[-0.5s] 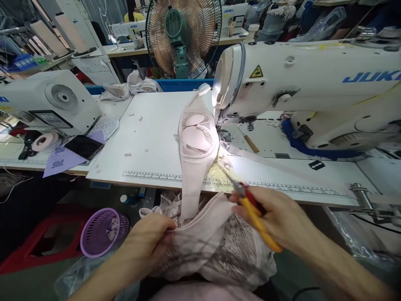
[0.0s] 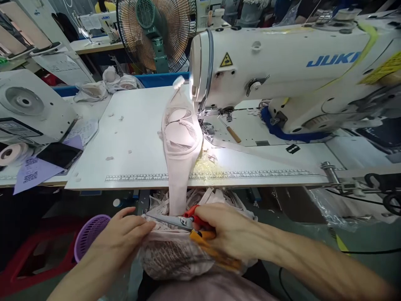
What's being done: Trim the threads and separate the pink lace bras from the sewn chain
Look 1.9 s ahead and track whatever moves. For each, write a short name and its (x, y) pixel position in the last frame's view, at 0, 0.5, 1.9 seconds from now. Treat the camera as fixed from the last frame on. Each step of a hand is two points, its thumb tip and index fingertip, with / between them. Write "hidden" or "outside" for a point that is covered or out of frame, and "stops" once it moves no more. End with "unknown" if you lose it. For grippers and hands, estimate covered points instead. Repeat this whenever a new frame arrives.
red and orange scissors: (191, 224) (219, 239) (222, 212)
pink lace bra: (179, 255) (178, 254) (187, 239)
left hand: (137, 234)/(158, 231) (157, 212)/(151, 186) (190, 206)/(182, 210)
right hand: (201, 241)/(208, 234) (219, 249)/(234, 240) (225, 239)/(227, 220)

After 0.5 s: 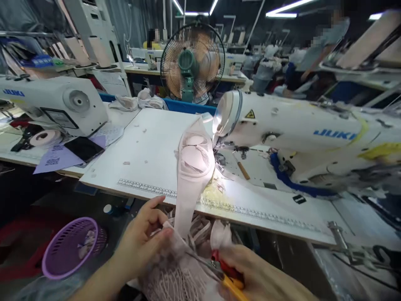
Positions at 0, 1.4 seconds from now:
red and orange scissors: (221, 272) (227, 243)
pink lace bra: (179, 276) (189, 262)
left hand: (166, 224)/(163, 198) (199, 226)/(190, 229)
right hand: (219, 284)/(237, 277) (227, 273)/(230, 253)

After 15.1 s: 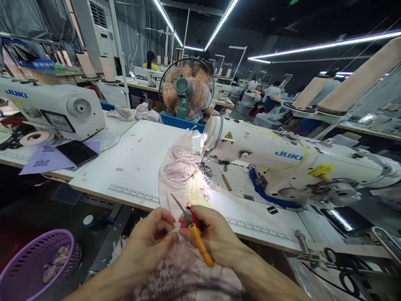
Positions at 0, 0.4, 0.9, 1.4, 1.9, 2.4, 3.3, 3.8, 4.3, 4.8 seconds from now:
red and orange scissors: (193, 224) (188, 217) (211, 198) stops
pink lace bra: (182, 274) (182, 272) (182, 270) (165, 266) (163, 263) (163, 265) (164, 258) (160, 262) (165, 264) (173, 261)
left hand: (178, 233)/(173, 227) (174, 230)/(170, 236) (159, 226)/(150, 227) (151, 221)/(139, 220) (158, 216)/(145, 217) (161, 220)/(147, 231) (150, 221)/(136, 244) unknown
right hand: (174, 230)/(197, 228) (178, 226)/(194, 224) (190, 230)/(185, 214) (168, 271)/(182, 265) (172, 264)/(176, 257) (175, 265)/(181, 260) (183, 270)/(187, 281) (176, 271)/(182, 256) (184, 264)/(181, 268) (190, 271)/(194, 271)

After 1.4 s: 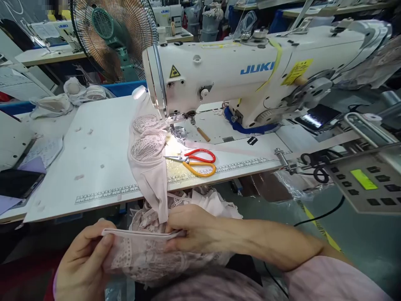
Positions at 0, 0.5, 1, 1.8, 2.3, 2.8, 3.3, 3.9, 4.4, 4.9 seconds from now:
red and orange scissors: (190, 161) (190, 161) (190, 161) (190, 161) (190, 161) (190, 161) (190, 161) (190, 161) (196, 171) (203, 209)
pink lace bra: (154, 258) (156, 251) (154, 254) (152, 250) (152, 252) (154, 255) (165, 243) (167, 247) (175, 239) (165, 252)
left hand: (119, 227)/(107, 233) (131, 214)/(122, 220) (132, 219)/(128, 233) (122, 225)/(118, 254) unknown
right hand: (162, 255)/(173, 244) (169, 242)/(170, 234) (171, 242)/(175, 235) (173, 250)/(183, 254) (171, 249)/(174, 233) (173, 245)/(173, 247) (186, 239)/(192, 235) (158, 218)/(168, 208) (216, 176)/(209, 174) (207, 248)/(206, 215)

